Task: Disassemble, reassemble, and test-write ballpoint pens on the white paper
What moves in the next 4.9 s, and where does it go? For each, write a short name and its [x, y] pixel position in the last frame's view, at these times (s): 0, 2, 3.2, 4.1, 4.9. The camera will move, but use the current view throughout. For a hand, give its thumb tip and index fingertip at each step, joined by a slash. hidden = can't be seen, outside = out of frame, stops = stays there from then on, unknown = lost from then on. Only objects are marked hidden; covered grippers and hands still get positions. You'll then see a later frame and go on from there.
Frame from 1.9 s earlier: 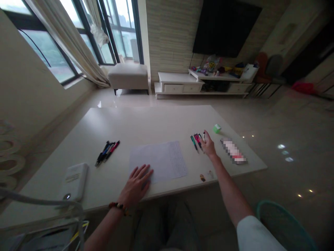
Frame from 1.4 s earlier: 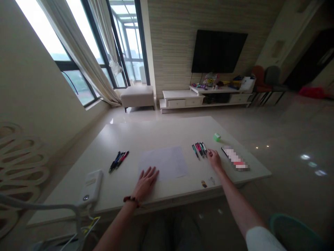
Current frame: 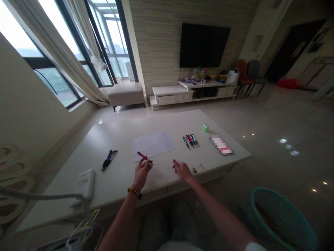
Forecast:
red ballpoint pen: [144, 156] [154, 167] stops
black pen grip section: [150, 161] [157, 166] stops
left hand: [148, 160]/[147, 158] [153, 170]/[154, 171] [153, 169]/[154, 170] stops

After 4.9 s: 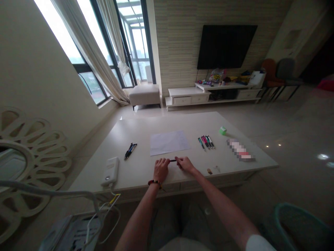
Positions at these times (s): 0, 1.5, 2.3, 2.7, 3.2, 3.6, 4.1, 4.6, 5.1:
black pen grip section: [173, 160] [181, 156] [176, 156] stops
left hand: [168, 163]/[170, 163] [167, 164]/[169, 163] [168, 165]/[170, 164] [166, 164]/[169, 163] [167, 165]/[170, 164] [168, 164]/[170, 163] [171, 164]/[171, 163] [159, 166]/[159, 163] [140, 170]/[139, 169]
right hand: [176, 157]/[177, 165] [186, 154]/[185, 154] [176, 161]/[175, 161] [177, 159]/[177, 159] [178, 159]/[177, 158] [181, 161]/[181, 161] [184, 161]/[183, 159] [207, 165]/[207, 164] [223, 164]/[223, 164]

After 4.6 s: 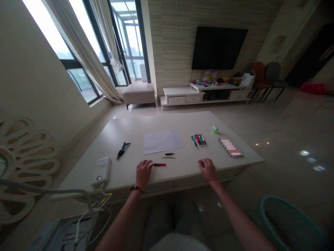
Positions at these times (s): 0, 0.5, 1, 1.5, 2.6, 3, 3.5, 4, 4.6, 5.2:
left hand: [152, 165]/[153, 162] [133, 169]/[132, 168] [164, 164]/[164, 162] [162, 164]/[163, 163] [163, 162]/[165, 160] [163, 162]/[165, 161] [161, 161]/[163, 160] [160, 161]/[161, 159] [161, 161]/[162, 160] [165, 164]/[167, 160]
right hand: [200, 162]/[199, 162] [215, 162]/[215, 161] [175, 162]/[176, 160] [173, 158]/[174, 159] [166, 158]/[166, 159] [164, 159]/[165, 159] [174, 158]/[175, 157] [177, 157]/[177, 158] [179, 157]/[180, 159] [174, 158]/[174, 159]

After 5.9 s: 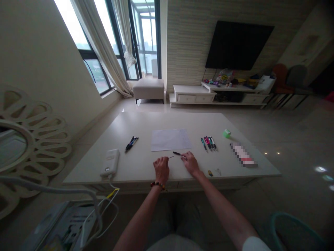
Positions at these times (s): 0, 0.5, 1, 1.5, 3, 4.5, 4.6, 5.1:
right hand: [182, 157]/[181, 155] [179, 155]/[178, 155] [184, 159]/[183, 159] [184, 160]/[182, 160] [184, 161]/[182, 161] [178, 160]/[176, 161] [179, 156]/[176, 155] [180, 151]/[179, 150]

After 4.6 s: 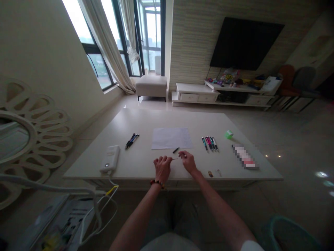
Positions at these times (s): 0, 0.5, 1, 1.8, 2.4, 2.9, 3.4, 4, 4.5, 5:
red ballpoint pen: [169, 160] [169, 160] [169, 159] [169, 159] [171, 160] [174, 163] [175, 161] [174, 163] stops
black pen grip section: [176, 150] [180, 149] [181, 157] [174, 159] [175, 160] [178, 163] [178, 161] [179, 162] [178, 164] [178, 165]
left hand: [170, 161]/[172, 161] [170, 160]/[171, 161] [170, 161]/[172, 161] [171, 162]/[174, 156] [172, 162]/[173, 159] [176, 166]/[178, 163] [176, 165]/[177, 162] [177, 166]/[178, 162] stops
right hand: [180, 155]/[177, 154] [181, 150]/[180, 149] [183, 158]/[181, 157] [176, 160]/[175, 159] [176, 160]/[177, 160] [180, 159]/[181, 166] [179, 159]/[182, 166] [181, 160]/[184, 167] [179, 162]/[181, 169] [178, 164]/[180, 172]

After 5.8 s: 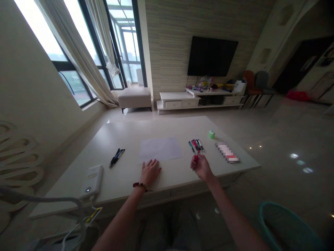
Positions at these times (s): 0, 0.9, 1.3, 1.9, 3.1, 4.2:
red ballpoint pen: [196, 158] [181, 143] [176, 139] [176, 147] [180, 144] [197, 151]
black pen grip section: [194, 167] [175, 152] [172, 148] [170, 147] [174, 148] hidden
white sheet of paper: [161, 149] [158, 164] [159, 164] [159, 164] [159, 164] [161, 145]
left hand: [160, 169]/[159, 162] [151, 175]/[154, 168] [151, 174]/[154, 167] [150, 174]/[154, 167] [150, 174]/[154, 167] [154, 158]/[155, 152]
right hand: [198, 154]/[196, 160] [186, 138]/[184, 147] [179, 134]/[177, 143] [169, 143]/[168, 146] [173, 145]/[173, 143] [197, 154]/[195, 150]

